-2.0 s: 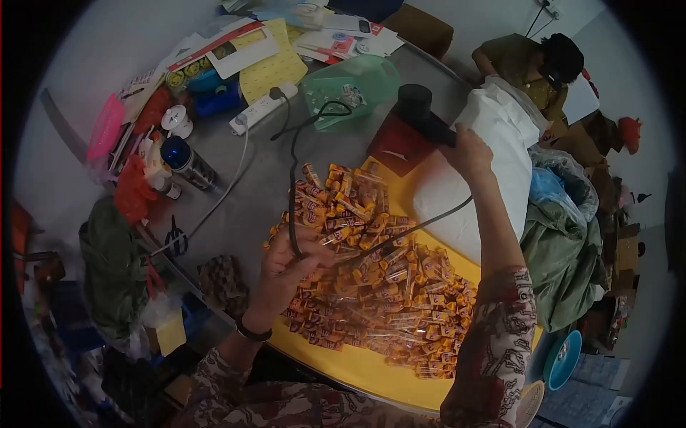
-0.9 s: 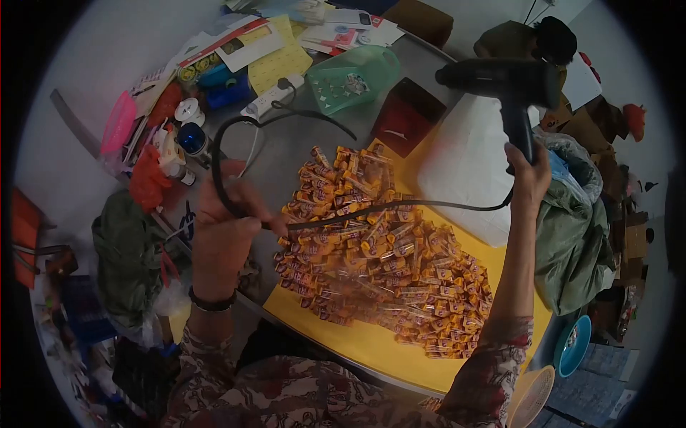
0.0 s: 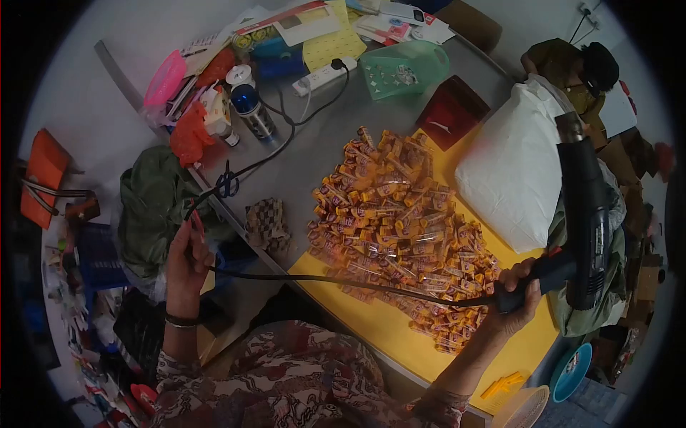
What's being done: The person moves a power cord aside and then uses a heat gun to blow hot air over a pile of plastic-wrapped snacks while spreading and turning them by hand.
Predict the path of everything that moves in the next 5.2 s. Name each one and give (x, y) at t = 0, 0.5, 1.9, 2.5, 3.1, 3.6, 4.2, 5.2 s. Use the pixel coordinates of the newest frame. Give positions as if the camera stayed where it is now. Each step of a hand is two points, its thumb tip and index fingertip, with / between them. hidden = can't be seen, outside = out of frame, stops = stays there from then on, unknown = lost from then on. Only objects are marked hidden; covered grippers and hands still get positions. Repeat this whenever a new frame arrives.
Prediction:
black heat gun: (584, 227) (600, 257) (579, 299) (599, 354) (590, 369) (586, 350) (561, 336) (551, 315)
black power cord: (195, 244) (239, 263) (277, 186) (229, 195) (238, 227) (263, 211) (266, 254) (266, 254)
left hand: (187, 233)/(196, 224) (247, 243)/(254, 229) (276, 146)/(275, 132) (225, 175)/(224, 176) (231, 229)/(235, 227) (255, 223)/(255, 211) (517, 349)/(509, 349) (478, 355)/(492, 342)
right hand: (534, 283)/(534, 260) (538, 326)/(550, 286) (519, 348)/(530, 320) (568, 369)/(574, 353) (562, 368)/(561, 356) (562, 377)/(575, 342) (521, 371)/(533, 325) (520, 334)/(522, 321)

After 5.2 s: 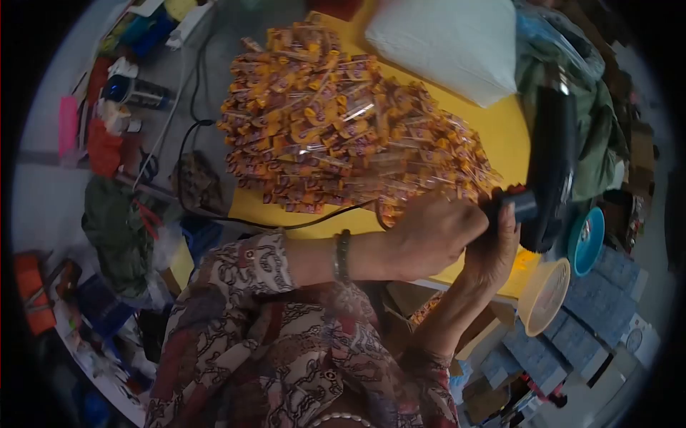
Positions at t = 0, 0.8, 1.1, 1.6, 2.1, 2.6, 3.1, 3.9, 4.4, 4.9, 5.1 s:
black heat gun: (549, 177) (546, 230) (573, 252) (541, 231) (575, 241) (576, 232) (575, 229) (564, 218) (487, 201) (487, 198) (494, 196)
black power cord: (193, 213) (188, 209) (198, 194) (202, 198) (163, 243) (182, 234) (159, 220) (161, 180) (192, 185) stops
left hand: (458, 248)/(472, 227) (185, 157)/(172, 147) (194, 142)/(184, 139) (187, 138)/(179, 134) (177, 187)/(176, 196) (174, 211)/(180, 214) (164, 210)/(162, 217) (185, 178)/(175, 172) (461, 255)/(468, 237) (465, 249)/(457, 221) (463, 256)/(453, 225)
right hand: (511, 209)/(510, 189) (520, 281)/(513, 229) (505, 275)/(504, 224) (485, 259)/(491, 235) (509, 305)/(520, 258) (500, 298)/(513, 248) (510, 288)/(523, 245) (511, 281)/(517, 234) (462, 286)/(442, 240) (421, 256)/(428, 236) (429, 261)/(436, 238)

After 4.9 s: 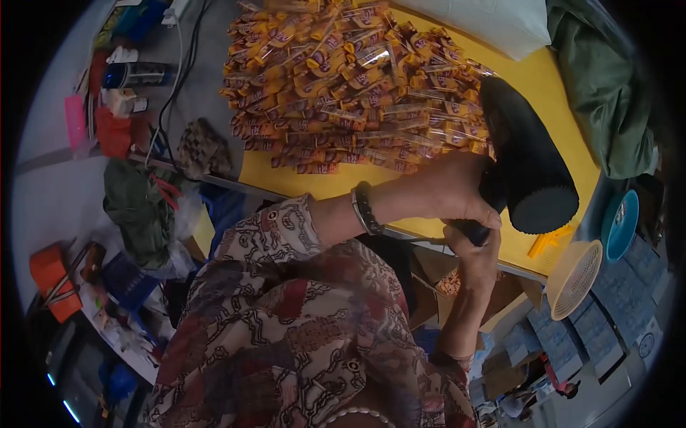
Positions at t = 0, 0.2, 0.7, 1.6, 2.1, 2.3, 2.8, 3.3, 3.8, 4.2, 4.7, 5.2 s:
black heat gun: (523, 160) (531, 159) (550, 228) (526, 252) (533, 254) (531, 254) (544, 264) (568, 241) (573, 211) (573, 189) (570, 156) (546, 131)
left hand: (494, 222)/(486, 186) (491, 231)/(481, 191) (494, 277)/(496, 247) (475, 287)/(484, 257) (477, 283)/(489, 256) (474, 289)/(491, 255) (458, 307)/(481, 281) (384, 232)/(390, 215) (340, 208)/(343, 199) (334, 197)/(333, 194) stops
right hand: (441, 226)/(452, 201) (451, 232)/(461, 204) (455, 274)/(484, 246) (501, 276)/(494, 242) (511, 281)/(502, 240) (503, 269)/(501, 250) (515, 283)/(517, 273) (535, 259)/(536, 257) (541, 234)/(544, 227) (543, 219)/(548, 207) (535, 187)/(540, 180) (507, 171)/(516, 164)

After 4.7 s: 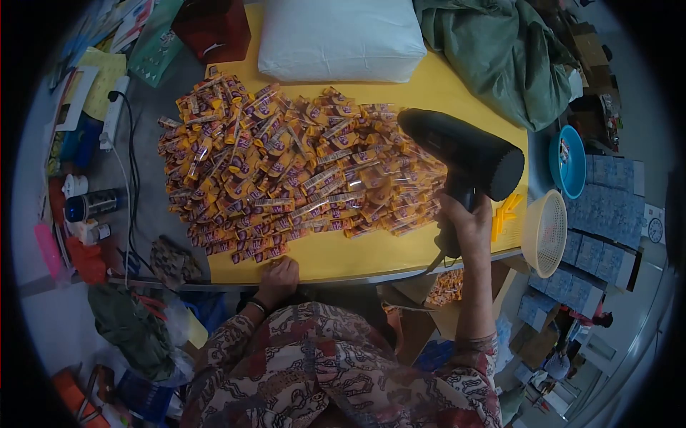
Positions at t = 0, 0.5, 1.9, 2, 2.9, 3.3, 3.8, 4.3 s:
black heat gun: (466, 154) (430, 151) (470, 300) (472, 296) (439, 283) (421, 258) (421, 206) (417, 163)
left hand: (294, 271)/(291, 270) (295, 273)/(293, 269) (294, 268)/(290, 266) (294, 269)/(290, 267) (290, 281)/(291, 268) (290, 282)/(289, 269) (288, 283)/(284, 272) (288, 288)/(284, 274)
right hand: (443, 198)/(449, 187) (407, 202)/(417, 189) (444, 323)/(448, 316) (443, 319)/(445, 316) (417, 314)/(421, 308) (399, 300)/(402, 292) (392, 252)/(396, 246) (394, 206)/(407, 189)

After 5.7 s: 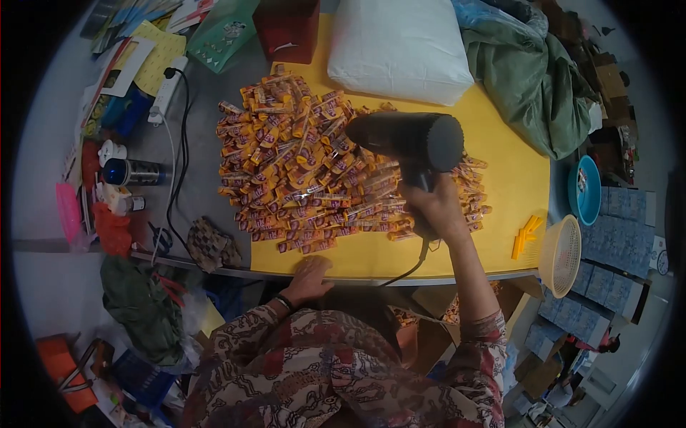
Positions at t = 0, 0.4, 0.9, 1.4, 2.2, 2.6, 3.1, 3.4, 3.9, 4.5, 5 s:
black heat gun: (411, 141) (388, 120) (361, 90) (311, 63) (278, 77) (254, 89) (255, 106) (253, 102) (260, 148) (267, 168) (311, 186)
right hand: (405, 185)/(413, 171) (381, 165)/(392, 151) (353, 135)/(364, 119) (306, 101)/(319, 82) (278, 125)/(291, 101) (256, 139)/(270, 118) (265, 155)/(275, 136) (258, 152)/(272, 131) (272, 198)/(277, 183) (276, 226)/(278, 207) (318, 236)/(319, 219)

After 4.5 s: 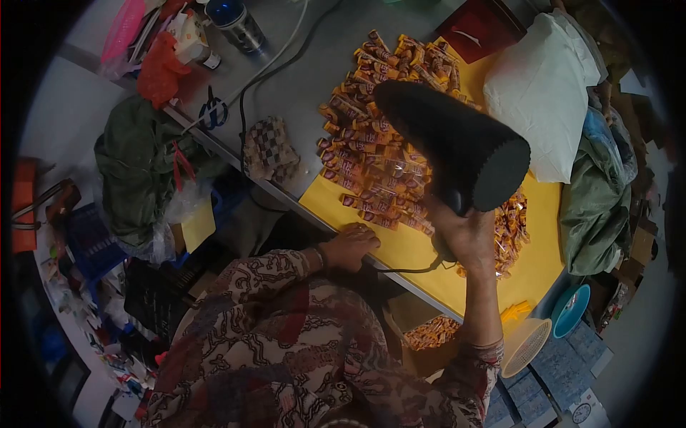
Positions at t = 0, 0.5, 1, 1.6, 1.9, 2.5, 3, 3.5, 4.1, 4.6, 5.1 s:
black heat gun: (456, 144) (470, 187) (512, 161) (526, 190) (509, 224) (520, 247) (532, 267) (539, 270) (524, 301) (525, 304) (543, 299)
right hand: (425, 200)/(434, 183) (447, 232)/(457, 218) (481, 199)/(490, 190) (494, 218)/(500, 214) (485, 253)/(490, 247) (488, 271)/(496, 264) (500, 282)/(506, 277) (517, 282)/(520, 279) (494, 312)/(498, 308) (503, 312)/(508, 309) (525, 301)/(530, 301)

